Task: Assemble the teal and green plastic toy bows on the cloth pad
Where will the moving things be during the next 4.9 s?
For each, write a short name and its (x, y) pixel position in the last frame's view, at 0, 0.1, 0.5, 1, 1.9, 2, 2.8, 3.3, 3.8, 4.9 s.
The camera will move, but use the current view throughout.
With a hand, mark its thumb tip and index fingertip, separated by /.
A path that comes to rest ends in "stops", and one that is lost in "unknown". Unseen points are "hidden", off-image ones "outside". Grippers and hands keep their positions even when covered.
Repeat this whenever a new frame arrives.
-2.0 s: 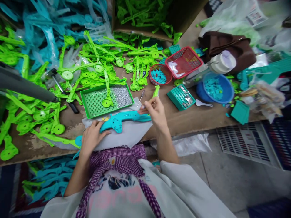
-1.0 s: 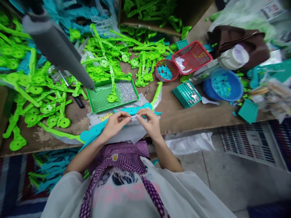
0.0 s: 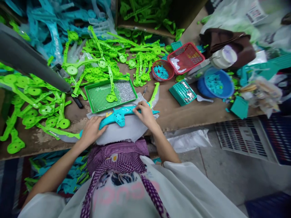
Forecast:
teal and green toy bow: (119, 115) (119, 116) (119, 121) (121, 124) (119, 120) (118, 120) (111, 127) (117, 124) (118, 121) (119, 122)
small hammer with black handle: (70, 90) (70, 90) (70, 90) (70, 90) (64, 92) (63, 91) (61, 94) outside (95, 130) (153, 107)
left hand: (106, 125)/(105, 117) (106, 126)/(106, 118) (97, 125)/(101, 123) (105, 132)/(105, 129) (108, 133)/(112, 130) (108, 133)/(112, 130) (107, 133)/(110, 129) (104, 132)/(106, 130) (113, 133)/(114, 123) (116, 132)/(117, 120)
right hand: (134, 110)/(134, 112) (143, 109)/(143, 108) (169, 104)/(168, 103) (163, 120)/(159, 121) (76, 116)/(77, 115) (75, 114)/(76, 112) (57, 93)/(49, 95) outside (121, 159)/(114, 143) (154, 115)/(154, 115)

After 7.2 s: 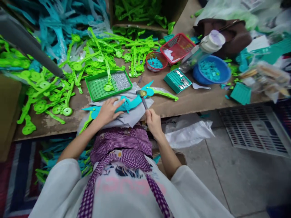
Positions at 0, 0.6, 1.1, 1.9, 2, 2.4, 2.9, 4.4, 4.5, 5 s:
teal and green toy bow: (125, 104) (125, 105) (124, 109) (123, 107) (123, 106) (119, 107) (116, 103) (116, 110) (118, 109) (129, 104)
small hammer with black handle: (145, 105) (111, 121) (109, 120) (89, 120) (76, 109) (72, 98) stops
left hand: (119, 113)/(120, 102) (82, 131)/(82, 136) (82, 130)/(82, 137) (81, 131)/(83, 136) (82, 132)/(83, 136) (72, 140)/(70, 139) (48, 131)/(52, 138) unknown
right hand: (149, 113)/(149, 119) (114, 124)/(117, 127) (111, 124)/(114, 126) (90, 124)/(91, 123) (79, 116)/(77, 110) (79, 111)/(75, 102) (111, 109)/(110, 104) (170, 91)/(178, 85) (169, 93)/(176, 88) (189, 86)/(180, 94)

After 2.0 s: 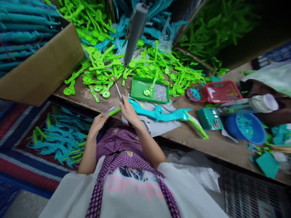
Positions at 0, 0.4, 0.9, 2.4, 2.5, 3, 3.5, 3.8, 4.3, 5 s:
teal and green toy bow: (158, 113) (159, 111) (157, 107) (153, 113) (163, 113) (168, 114) (164, 115) (166, 120) (161, 114) (157, 112)
small hammer with black handle: (119, 94) (116, 83) stops
left hand: (110, 115)/(106, 120) (105, 118)/(101, 116) (98, 100)/(95, 107) unknown
right hand: (120, 101)/(118, 95) (130, 98)/(128, 88) (147, 109)/(146, 105) (218, 122)/(225, 121) (216, 124)/(221, 122) (235, 128)/(220, 130) (244, 134)/(228, 134) (244, 136)/(229, 136) (231, 124)/(214, 126) (169, 116)/(165, 110)

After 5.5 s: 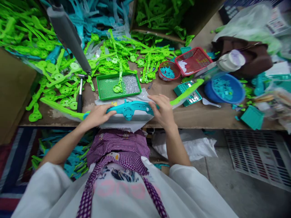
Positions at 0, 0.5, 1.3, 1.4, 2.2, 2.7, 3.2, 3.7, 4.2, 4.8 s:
teal and green toy bow: (128, 109) (129, 110) (129, 105) (128, 102) (126, 104) (131, 102) (129, 100) (129, 101) (128, 114) (128, 113)
left hand: (115, 112)/(116, 110) (117, 111)/(115, 116) (96, 110)/(97, 102) (90, 114)/(90, 104) (90, 111)/(93, 106) (89, 111)/(93, 107) (78, 111)/(70, 100) (70, 113)/(72, 110) (84, 136)/(82, 131) (88, 132)/(86, 129)
right hand: (148, 105)/(144, 100) (139, 111)/(137, 102) (156, 103)/(156, 99) (155, 100)/(156, 96) (127, 105)/(124, 101) (176, 96)/(176, 88) (181, 90)/(174, 88) (179, 95)/(177, 93) (171, 119)/(168, 119) (169, 115)/(167, 119)

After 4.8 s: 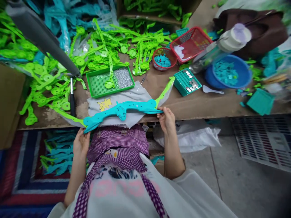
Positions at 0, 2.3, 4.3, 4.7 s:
teal and green toy bow: (121, 109) (54, 164) hidden hidden
teal bow body with wires: hidden hidden outside (62, 143)
left hand: (83, 131)/(82, 128) (65, 150)/(66, 150) outside (93, 145)/(93, 145)
right hand: (164, 107)/(163, 112) (81, 150)/(84, 148) (65, 145)/(66, 135) (81, 148)/(78, 143)

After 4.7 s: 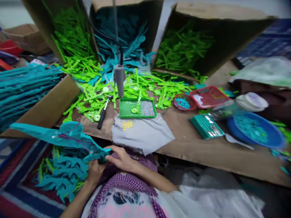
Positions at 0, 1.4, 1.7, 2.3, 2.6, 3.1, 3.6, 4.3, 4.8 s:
teal bow body with wires: (89, 147) (149, 109) (150, 109) (149, 108) stops
left hand: (108, 160)/(107, 160) (148, 124)/(145, 115) stops
right hand: (107, 158)/(103, 152) (213, 132)/(210, 133) (208, 130)/(205, 126) (206, 130)/(205, 128) (209, 130)/(208, 129) (147, 121)/(145, 120) (154, 111)/(154, 105) (208, 129)/(206, 123) (173, 121)/(172, 121)

